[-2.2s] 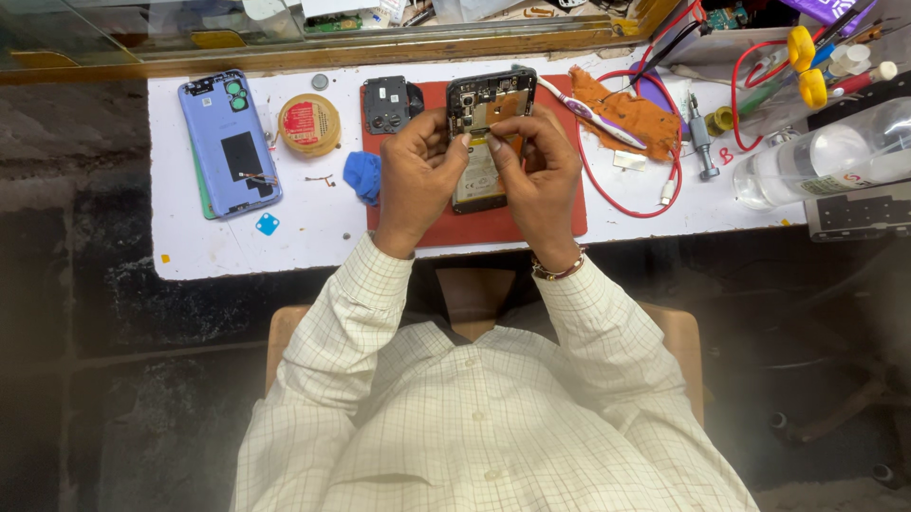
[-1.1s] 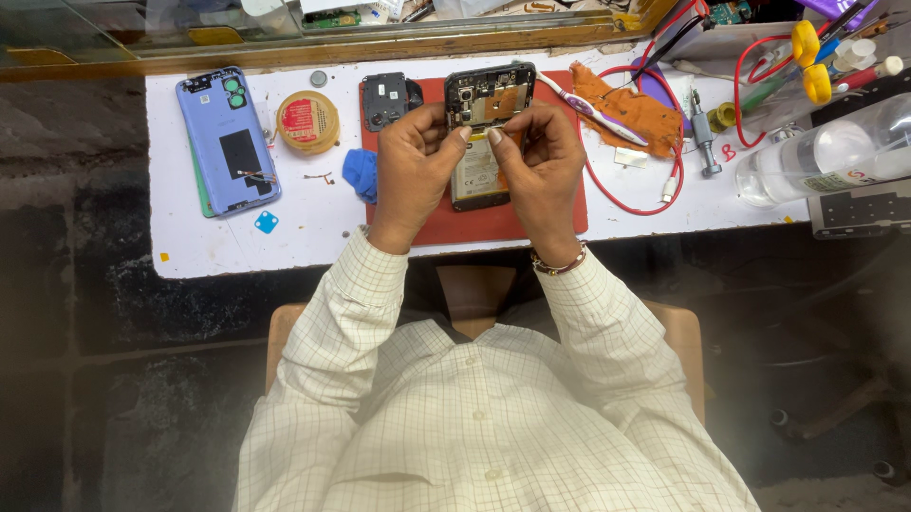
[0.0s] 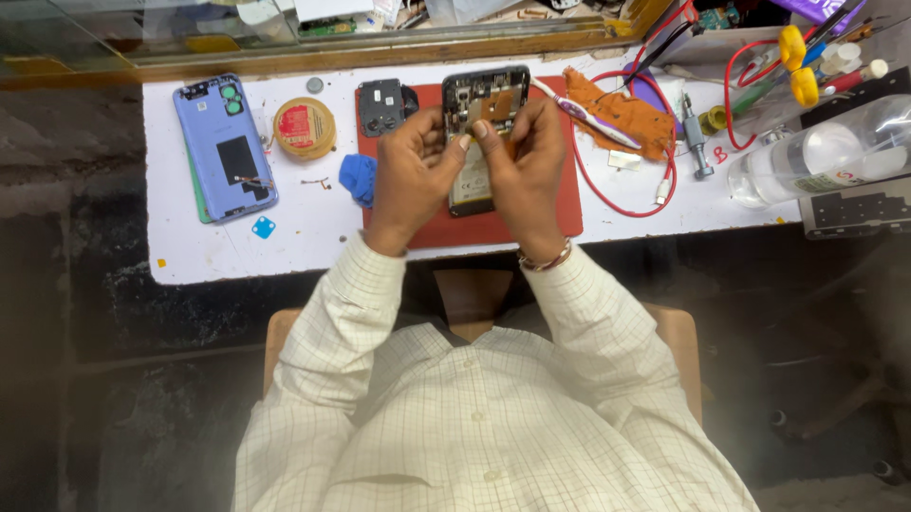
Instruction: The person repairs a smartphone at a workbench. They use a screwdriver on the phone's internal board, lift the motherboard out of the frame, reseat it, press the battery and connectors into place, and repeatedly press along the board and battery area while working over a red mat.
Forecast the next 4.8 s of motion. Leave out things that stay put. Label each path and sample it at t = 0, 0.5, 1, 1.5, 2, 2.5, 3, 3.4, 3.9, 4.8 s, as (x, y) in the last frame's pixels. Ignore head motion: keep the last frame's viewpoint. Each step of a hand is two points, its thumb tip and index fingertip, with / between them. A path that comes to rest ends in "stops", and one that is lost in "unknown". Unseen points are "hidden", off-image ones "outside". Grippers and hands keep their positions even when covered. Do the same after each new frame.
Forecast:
opened smartphone with exposed battery and board: (481, 139) (480, 142) (479, 150) (479, 149) (472, 140) (499, 177) (505, 181) (489, 169) (471, 153) (464, 162)
left hand: (465, 138)/(465, 121) (474, 134)/(473, 125) (479, 144)/(480, 131) (478, 143)/(478, 126) (428, 107)/(460, 123) (461, 233)/(424, 144) (488, 249)/(442, 199) (503, 249)/(438, 209) (470, 183)/(465, 173) (473, 193)/(463, 187)
right hand: (479, 124)/(515, 135) (499, 125)/(532, 122) (504, 139)/(534, 137) (500, 143)/(531, 112) (490, 137)/(496, 90) (493, 162)/(462, 142) (538, 171)/(545, 158) (536, 198)/(536, 156) (546, 154)/(542, 123) (539, 174)/(532, 156)

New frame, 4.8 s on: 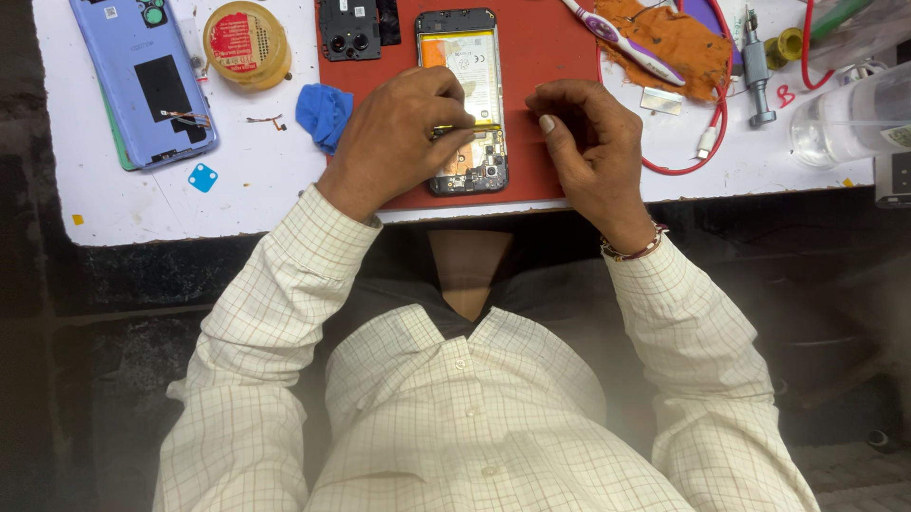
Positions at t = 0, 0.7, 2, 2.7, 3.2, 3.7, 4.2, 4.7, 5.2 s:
left hand: (471, 139)/(461, 131) (472, 132)/(464, 124) (445, 150)/(453, 133) (441, 147)/(457, 134) (438, 150)/(456, 133) (444, 156)/(466, 128) (438, 155)/(467, 126) (429, 159)/(458, 132) (437, 161)/(473, 121)
right hand: (549, 116)/(542, 94) (542, 125)/(532, 110) (508, 157)/(491, 133) (505, 156)/(487, 131) (504, 154)/(487, 132) (509, 159)/(485, 125) (515, 159)/(487, 128) (503, 170)/(483, 138) (541, 142)/(512, 113)

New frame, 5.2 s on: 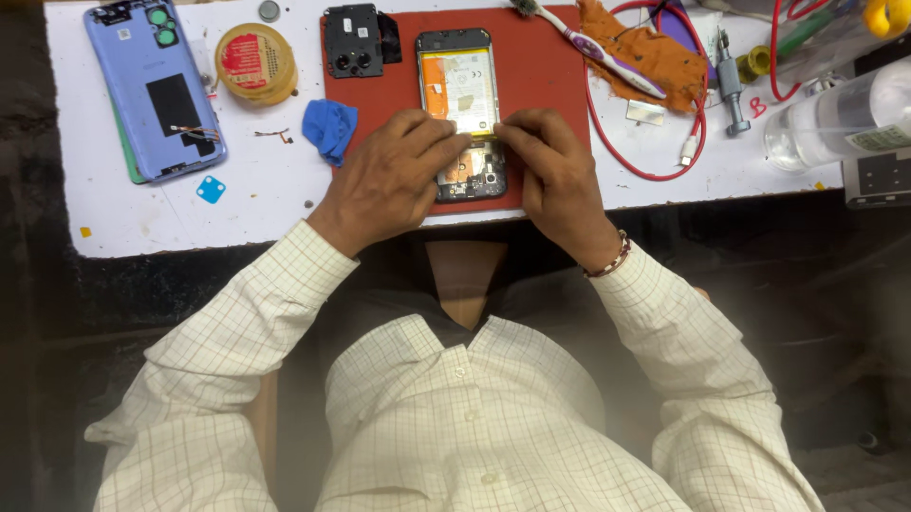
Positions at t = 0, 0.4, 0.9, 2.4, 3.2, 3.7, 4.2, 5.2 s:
opened smartphone with exposed battery and board: (460, 115) (460, 115) (460, 115) (490, 40) (492, 45) (492, 56) (490, 59) (489, 65)
left hand: (430, 176)/(464, 138) (435, 183)/(465, 143) (462, 186)/(466, 137) (442, 67)/outside (467, 42)/(462, 4) (468, 56)/(466, 19) (469, 64)/(462, 22) (473, 69)/(463, 27)
right hand: (529, 157)/(501, 130) (523, 157)/(498, 134) (533, 152)/(503, 119) (490, 90)/(486, 31) (535, 35)/(545, 13) (504, 70)/(512, 44) (503, 83)/(504, 63) (503, 93)/(494, 70)

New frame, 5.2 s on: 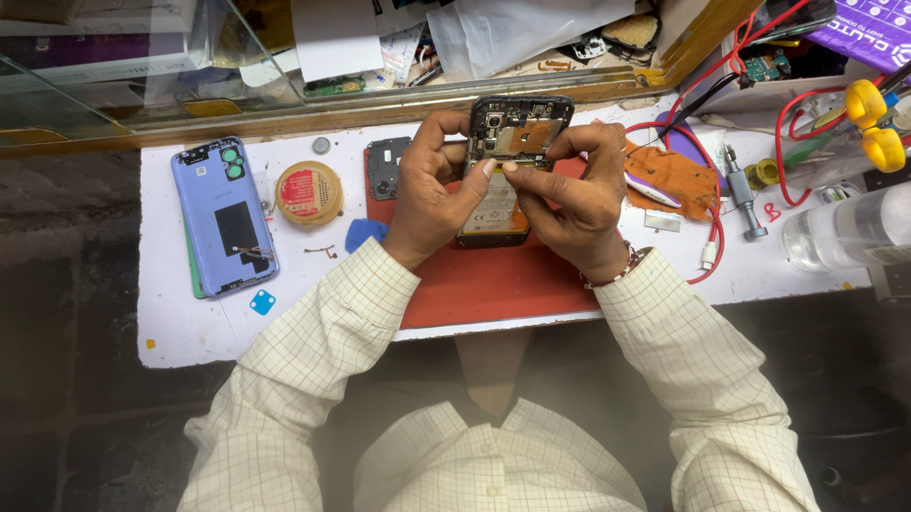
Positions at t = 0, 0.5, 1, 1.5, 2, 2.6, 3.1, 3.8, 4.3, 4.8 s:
opened smartphone with exposed battery and board: (505, 171) (503, 173) (503, 167) (504, 162) (505, 157) (501, 154) (501, 152) (500, 148) (494, 150) (490, 158)
left hand: (490, 165)/(481, 131) (487, 161)/(476, 131) (489, 155)/(479, 127) (485, 149)/(485, 105) (487, 140)/(486, 99) (486, 131)/(484, 103) (466, 140)/(483, 100) (463, 128)/(480, 89) (489, 134)/(488, 106) (483, 150)/(487, 121)
right hand: (518, 183)/(510, 168) (517, 168)/(535, 144) (509, 146)/(544, 83) (504, 144)/(542, 82) (508, 140)/(551, 71) (496, 131)/(536, 65) (499, 126)/(544, 58) (498, 120)/(535, 48) (522, 128)/(530, 64) (517, 142)/(529, 70)

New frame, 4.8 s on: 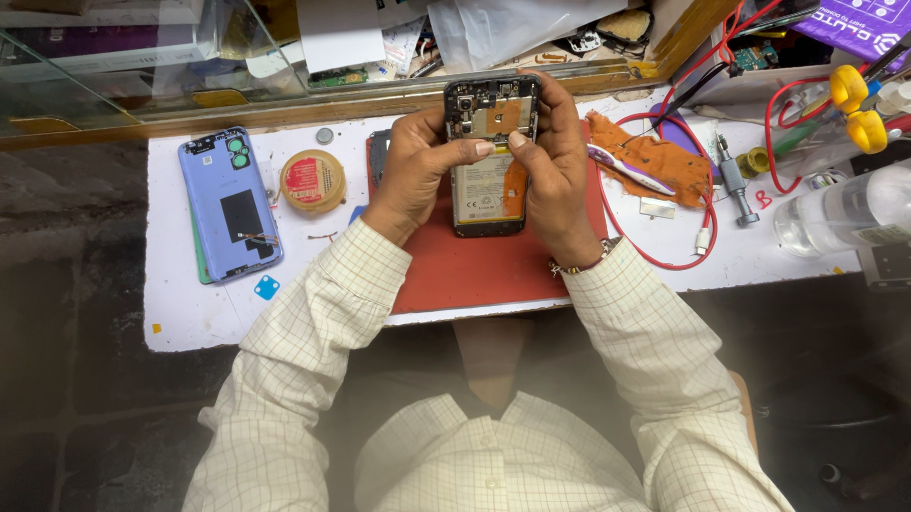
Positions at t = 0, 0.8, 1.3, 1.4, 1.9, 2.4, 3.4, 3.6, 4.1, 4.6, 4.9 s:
opened smartphone with exposed battery and board: (490, 156) (495, 148) (502, 162) (501, 163) (501, 159) (502, 152) (484, 234) stops
left hand: (483, 149)/(487, 121) (469, 132)/(489, 121) (482, 156)/(489, 132) (482, 155)/(489, 135) (487, 150)/(492, 127) (483, 134)/(498, 113) (473, 198)/(489, 192) (468, 196)/(481, 189) (473, 191)/(472, 183) (475, 215)/(469, 212) (482, 217)/(476, 214)
right hand: (516, 140)/(528, 71) (522, 125)/(530, 68) (522, 149)/(530, 106) (514, 155)/(532, 104) (522, 154)/(531, 101) (536, 128)/(530, 88) (548, 227)/(557, 186) (547, 233)/(555, 195) (541, 229)/(544, 204) stops

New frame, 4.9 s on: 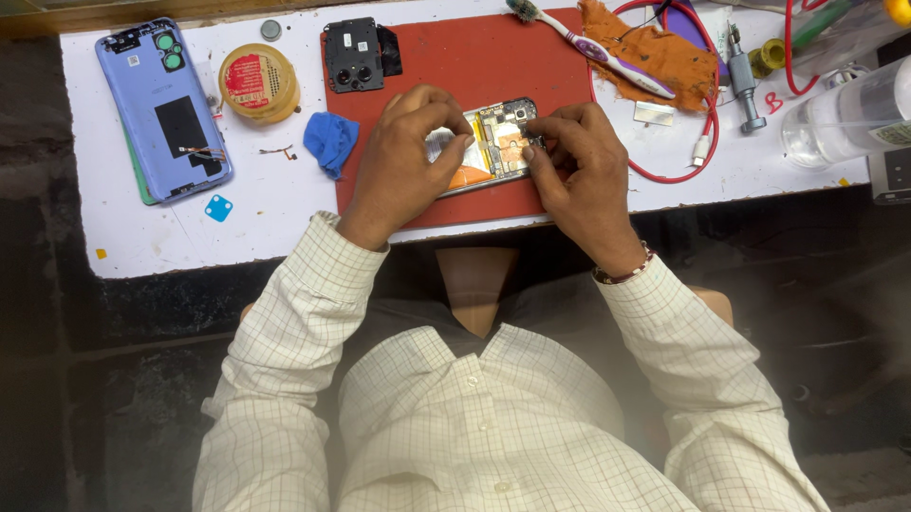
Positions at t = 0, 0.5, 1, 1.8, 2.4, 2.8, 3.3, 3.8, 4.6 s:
left hand: (466, 142)/(460, 138) (470, 140)/(464, 137) (474, 143)/(466, 134) (466, 159)/(465, 146) (446, 168)/(456, 151) (447, 174)/(459, 147) (440, 159)/(453, 146) (451, 173)/(463, 146) (457, 193)/(469, 151)
right hand: (528, 148)/(532, 126) (478, 151)/(484, 130) (509, 147)/(514, 137) (525, 158)/(532, 148) (521, 165)/(524, 152) (510, 169)/(514, 156) (475, 159)/(483, 144) (484, 155)/(485, 146) (535, 167)/(534, 152)

